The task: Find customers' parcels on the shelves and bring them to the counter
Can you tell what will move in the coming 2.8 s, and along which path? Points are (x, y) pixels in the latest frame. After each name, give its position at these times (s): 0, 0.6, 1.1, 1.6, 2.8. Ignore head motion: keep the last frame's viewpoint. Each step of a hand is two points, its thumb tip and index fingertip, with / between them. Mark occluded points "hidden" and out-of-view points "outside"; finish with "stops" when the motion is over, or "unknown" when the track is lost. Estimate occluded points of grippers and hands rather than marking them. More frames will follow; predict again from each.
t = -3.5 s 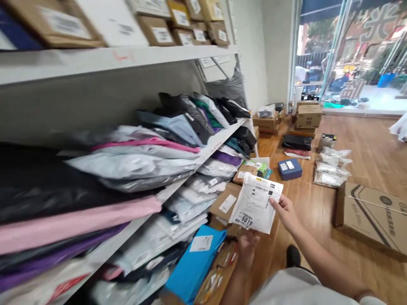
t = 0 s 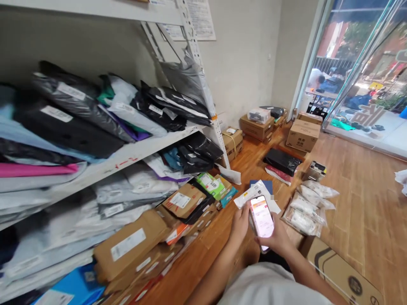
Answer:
white flat mailer parcel: (255, 194) (266, 200) (235, 223) (226, 222) hidden
smartphone: (262, 219) (272, 238) (262, 263) (246, 269) (245, 264)
left hand: (250, 200)/(255, 207) (258, 211)/(262, 219) (235, 237)/(208, 223) (228, 240)/(215, 224) unknown
right hand: (256, 237)/(264, 216) (276, 229)/(268, 224) (269, 245)/(254, 247) (253, 251)/(240, 250) (251, 248)/(240, 252)

